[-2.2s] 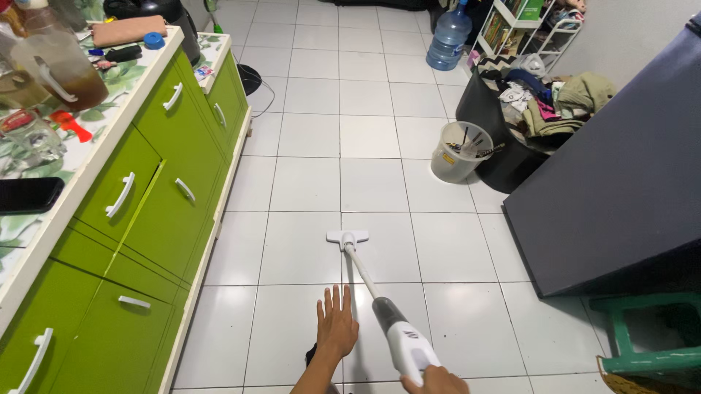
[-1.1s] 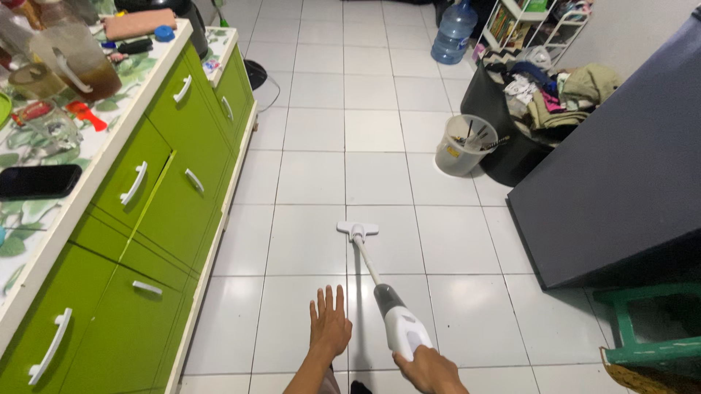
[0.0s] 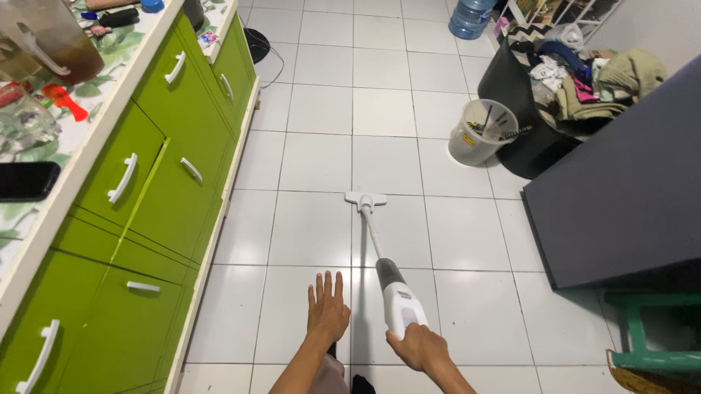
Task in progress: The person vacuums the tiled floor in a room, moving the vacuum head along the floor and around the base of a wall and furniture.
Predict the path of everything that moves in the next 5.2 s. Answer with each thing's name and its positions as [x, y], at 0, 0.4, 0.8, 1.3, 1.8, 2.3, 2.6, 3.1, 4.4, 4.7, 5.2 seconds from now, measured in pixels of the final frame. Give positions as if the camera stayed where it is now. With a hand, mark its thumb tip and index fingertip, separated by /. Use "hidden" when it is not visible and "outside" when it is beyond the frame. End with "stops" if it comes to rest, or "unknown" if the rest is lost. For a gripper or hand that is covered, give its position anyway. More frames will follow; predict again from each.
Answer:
white and gray stick vacuum: [389, 274] [379, 238] [393, 176] [384, 126] [373, 97] [358, 64] [366, 49] [386, 22] outside outside outside
left hand: [342, 308]/[337, 274] [321, 259]/[316, 228] [333, 198]/[329, 171] [339, 147]/[332, 123] [335, 91]/[327, 64] [319, 48]/[315, 55] [336, 35]/[331, 14] outside outside outside outside
right hand: [390, 336]/[409, 347] [381, 283]/[399, 296] [397, 203]/[411, 218] [386, 155]/[400, 170] [374, 127]/[386, 142] [353, 83]/[364, 99] [360, 66]/[370, 82] [383, 37]/[393, 51] outside/[387, 5] outside outside

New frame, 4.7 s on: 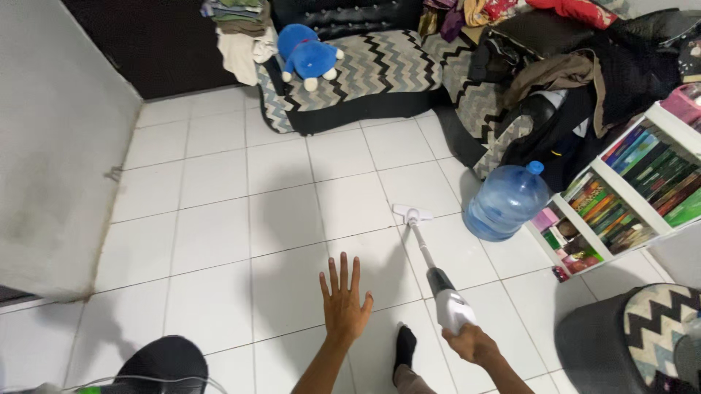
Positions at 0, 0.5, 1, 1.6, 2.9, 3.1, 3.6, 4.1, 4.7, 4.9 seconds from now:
white and gray stick vacuum: [439, 281] [447, 236] [450, 209] [422, 138] [437, 80] [445, 80] [447, 86] [427, 69] [398, 70] [405, 67]
left hand: [368, 293]/[355, 258] [395, 231]/[385, 200] [405, 192]/[399, 163] [381, 130]/[375, 105] [408, 77]/[399, 57] [412, 74]/[404, 53] [412, 82]/[402, 62] [403, 82]/[394, 61] [378, 83]/[364, 63] [387, 81]/[372, 62]
right hand: [444, 331]/[461, 346] [458, 284]/[474, 289] [466, 259]/[484, 267] [431, 171]/[446, 181] [455, 104]/[454, 109] [456, 99]/[469, 107] [459, 107]/[471, 114] [453, 87]/[463, 94] [426, 86]/[436, 89] [430, 85]/[438, 88]

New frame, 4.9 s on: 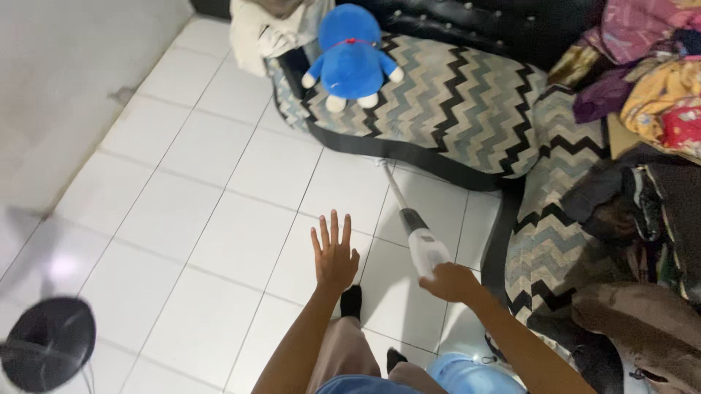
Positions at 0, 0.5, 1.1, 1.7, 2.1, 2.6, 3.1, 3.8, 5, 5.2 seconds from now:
white and gray stick vacuum: [413, 222] [431, 281] [406, 274] [331, 202] [302, 160] [283, 121] [248, 84] [154, 51] [236, 96] [213, 88]
left hand: [354, 253]/[346, 218] [386, 314]/[371, 278] [367, 305]/[345, 272] [303, 245]/[273, 219] [266, 208]/[232, 184] [260, 152]/[228, 131] [227, 115]/[199, 94] [171, 127]/[140, 116] [232, 136]/[199, 127] [222, 138]/[190, 130]
right hand: [421, 284]/[439, 283] [465, 346]/[485, 338] [455, 344]/[467, 331] [362, 247]/[381, 242] [336, 197]/[353, 194] [318, 151]/[327, 141] [283, 111]/[296, 107] [189, 82]/[207, 82] [293, 100]/[302, 94] [267, 91]/[276, 86]

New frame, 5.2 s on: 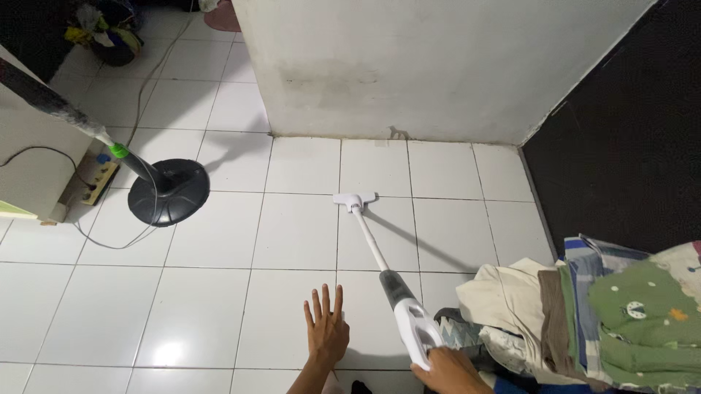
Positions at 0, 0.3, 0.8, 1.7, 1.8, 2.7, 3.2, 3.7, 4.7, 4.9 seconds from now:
white and gray stick vacuum: [395, 288] [382, 244] [372, 186] [374, 108] [366, 103] [342, 97] [380, 108] [450, 105] [541, 73] [537, 75]
left hand: [341, 325]/[336, 288] [331, 295]/[326, 260] [320, 220]/[315, 189] [346, 140]/[331, 117] [340, 134]/[324, 113] [368, 159]/[342, 161] [410, 163]/[393, 170] [501, 151]/[488, 158] [542, 110]/[527, 116] [543, 108]/[529, 113]
right hand: [414, 367]/[432, 367] [400, 311]/[418, 316] [393, 240]/[409, 241] [428, 131]/[435, 125] [421, 122]/[425, 116] [389, 105]/[393, 99] [428, 101]/[425, 92] [496, 93]/[487, 86] [588, 58]/[577, 52] [582, 60]/[572, 54]

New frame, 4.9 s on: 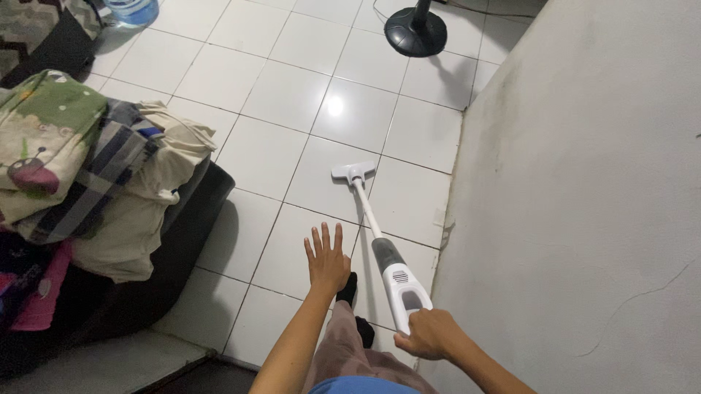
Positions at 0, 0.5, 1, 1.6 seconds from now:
white and gray stick vacuum: [387, 254] [380, 214] [355, 158] [348, 99]
left hand: [343, 258]/[335, 225] [334, 243]/[327, 209] [302, 184]/[294, 153] [288, 123]/[279, 93]
right hand: [399, 339]/[421, 340] [392, 277]/[412, 282] [359, 208]/[377, 222] [355, 140]/[370, 153]

